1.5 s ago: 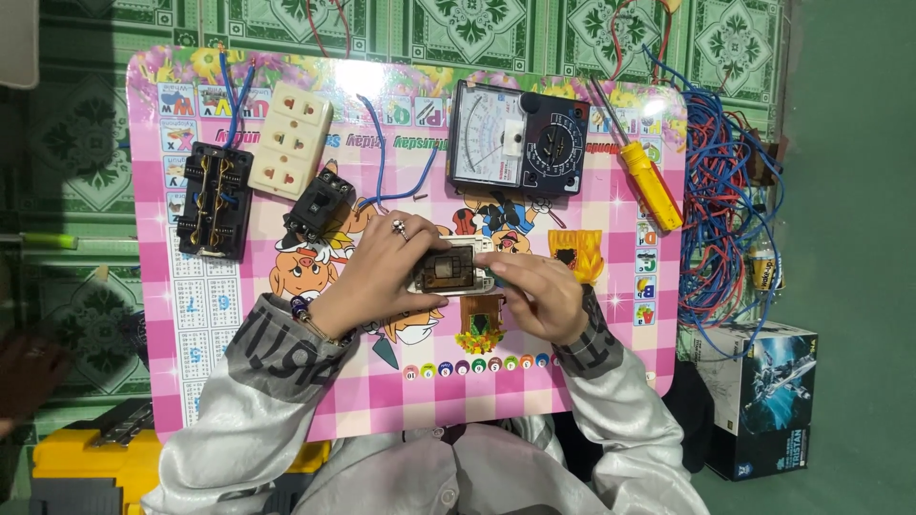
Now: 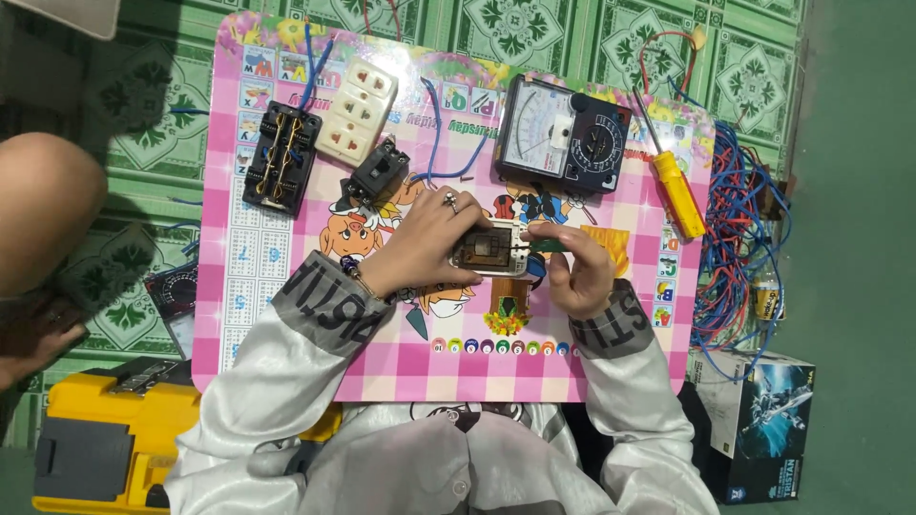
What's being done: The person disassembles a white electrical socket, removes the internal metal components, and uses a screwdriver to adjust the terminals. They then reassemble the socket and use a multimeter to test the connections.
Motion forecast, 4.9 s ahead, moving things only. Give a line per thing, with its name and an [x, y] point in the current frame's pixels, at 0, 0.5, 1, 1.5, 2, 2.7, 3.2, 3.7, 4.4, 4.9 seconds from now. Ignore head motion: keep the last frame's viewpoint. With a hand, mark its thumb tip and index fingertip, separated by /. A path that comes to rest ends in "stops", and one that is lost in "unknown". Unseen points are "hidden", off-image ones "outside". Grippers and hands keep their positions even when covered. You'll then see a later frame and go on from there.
green-handled screwdriver: [535, 245] [534, 248] [543, 244] [559, 240] [593, 227] [586, 236] [557, 238] [553, 243] [583, 238] [555, 236]
right hand: [555, 261]/[560, 237] [540, 253]/[540, 242] [539, 249]/[544, 237] [548, 244]/[575, 227] [623, 224]/[637, 207] [614, 229]/[623, 204] [572, 243]/[578, 218] [552, 245]/[564, 224] [611, 231]/[623, 209] [568, 238]/[577, 212]

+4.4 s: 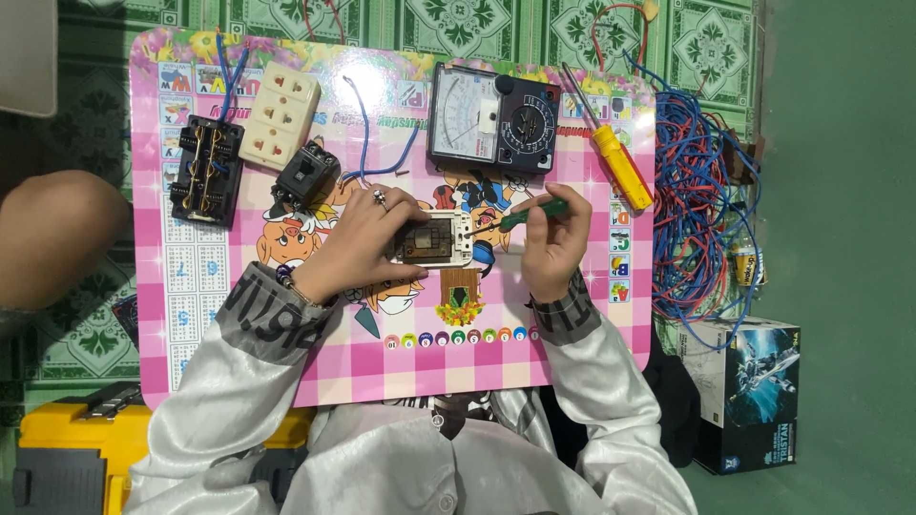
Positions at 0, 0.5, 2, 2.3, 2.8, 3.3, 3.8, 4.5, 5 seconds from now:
green-handled screwdriver: [515, 219] [491, 221] [478, 235] [474, 239] [535, 208] [530, 203] [513, 211] [496, 223] [493, 230]
right hand: [541, 209]/[551, 185] [503, 221]/[510, 193] [463, 240]/[464, 222] [455, 244]/[465, 229] [570, 189]/[561, 178] [560, 174]/[555, 170] [539, 183]/[534, 177] [518, 211]/[514, 203] [506, 226]/[502, 217]

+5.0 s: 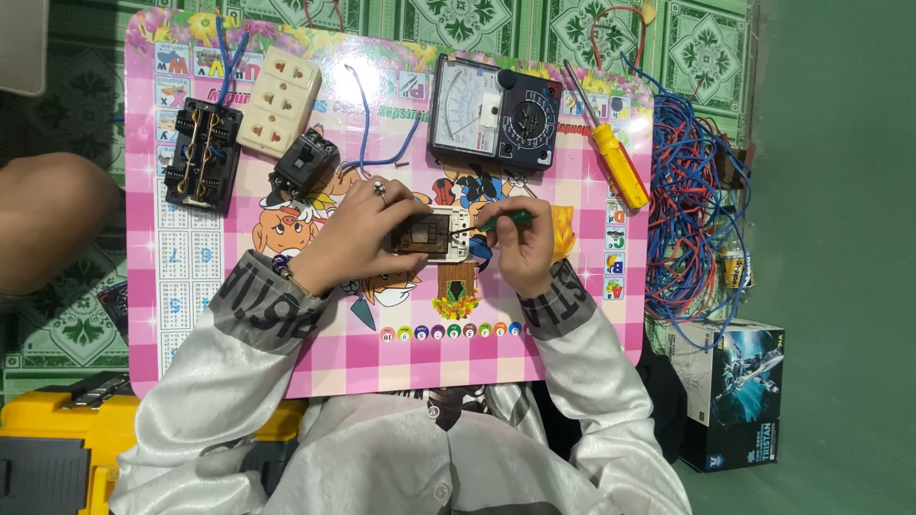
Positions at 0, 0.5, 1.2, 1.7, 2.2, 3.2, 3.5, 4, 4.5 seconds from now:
white electrical socket with dark centre: [426, 235] [428, 235] [429, 234] [432, 232] [431, 232] [434, 237] [439, 238] [445, 217] [432, 233]
green-handled screwdriver: [494, 223] [498, 228] [492, 227] [495, 214] [501, 209] [547, 212] hidden hidden hidden
left hand: [425, 260]/[426, 214] [425, 258]/[423, 214] [427, 258]/[428, 215] [426, 259]/[434, 214] [427, 258]/[429, 211] [434, 265]/[435, 215] [431, 263]/[440, 203] [444, 257]/[414, 172] [423, 233]/[425, 203]
right hand: [507, 219]/[503, 210] [517, 227]/[512, 216] [505, 224]/[500, 218] [512, 210]/[507, 205] [528, 197]/[521, 194] [574, 180]/[559, 183] [482, 204]/[488, 185] [466, 237]/[482, 194] [439, 262]/[441, 225]

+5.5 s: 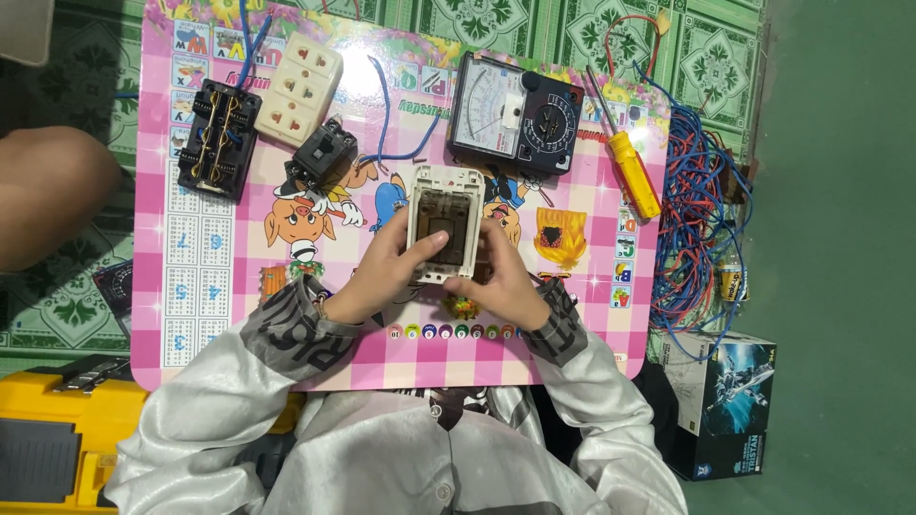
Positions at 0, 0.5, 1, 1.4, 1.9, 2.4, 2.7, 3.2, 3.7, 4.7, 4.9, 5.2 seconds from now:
white electrical socket with dark centre: [445, 225] [442, 226] [426, 220] [416, 232] [432, 255] [432, 255] [433, 254] [433, 252] [440, 246] stops
green-handled screwdriver: hidden hidden [488, 240] [503, 218] [493, 246] [487, 252] [484, 255] [487, 252] [487, 246] [500, 240] stops
left hand: [442, 229]/[447, 216] [451, 240]/[443, 213] [441, 221]/[416, 194] [425, 224]/[381, 191] [433, 291]/[427, 206] [430, 279]/[433, 229] [441, 278]/[450, 195] [450, 274]/[442, 162] [441, 268]/[445, 224] stops
right hand: [448, 285]/[461, 227] [486, 233]/[466, 221] [459, 244]/[471, 203] [493, 225]/[500, 212] [507, 245]/[519, 233] [487, 255]/[507, 240] [473, 258]/[484, 238] [469, 252]/[482, 232] [481, 250]/[481, 227] [489, 239]/[508, 222] [479, 242]/[494, 224] [480, 238]/[489, 217]

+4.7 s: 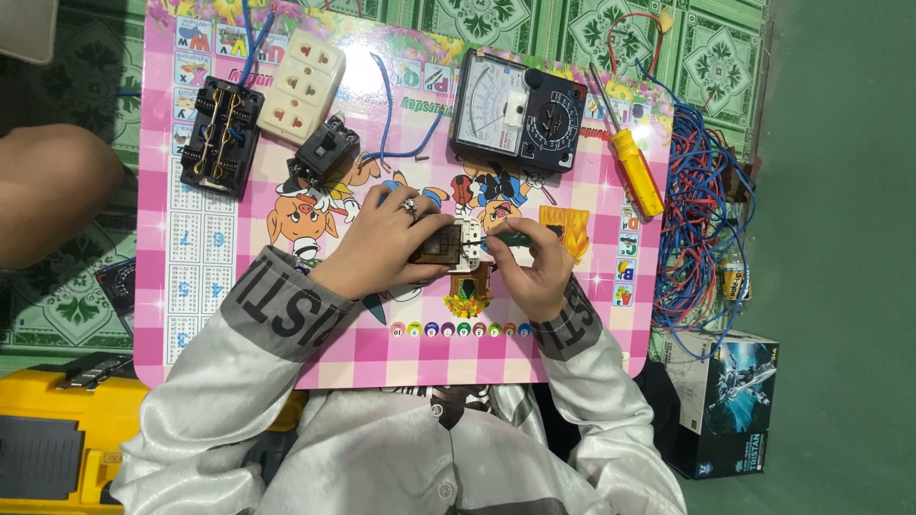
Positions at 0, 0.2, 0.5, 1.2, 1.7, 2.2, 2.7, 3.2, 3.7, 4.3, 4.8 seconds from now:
right hand: [491, 239]/[510, 222] [481, 242]/[496, 224] [482, 238]/[491, 217] [483, 254]/[497, 217] [513, 237]/[507, 208] [487, 254]/[499, 233] [489, 248]/[501, 234] [525, 223]/[529, 218] [505, 228]/[516, 227] [496, 246]/[505, 240] [498, 248]/[501, 242]

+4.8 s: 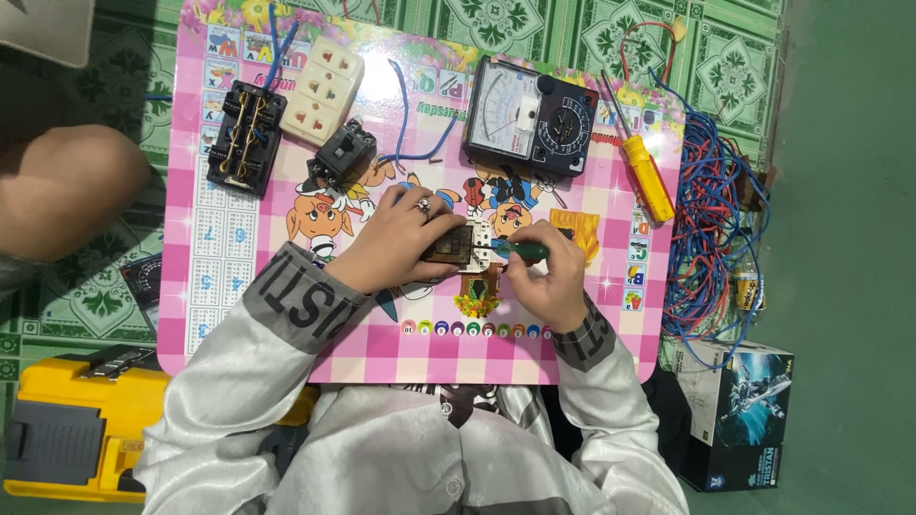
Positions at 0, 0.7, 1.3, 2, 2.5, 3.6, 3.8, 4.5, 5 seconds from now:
green-handled screwdriver: [514, 250] [501, 251] [497, 251] [495, 250] [496, 247] [494, 244] [511, 237] [526, 197] [524, 198]
right hand: [510, 248]/[513, 242] [490, 252]/[488, 242] [479, 250]/[477, 245] [482, 252]/[478, 244] [481, 253]/[480, 243] [486, 253]/[481, 240] [496, 239]/[494, 229] [535, 215]/[526, 179] [519, 206]/[526, 177]

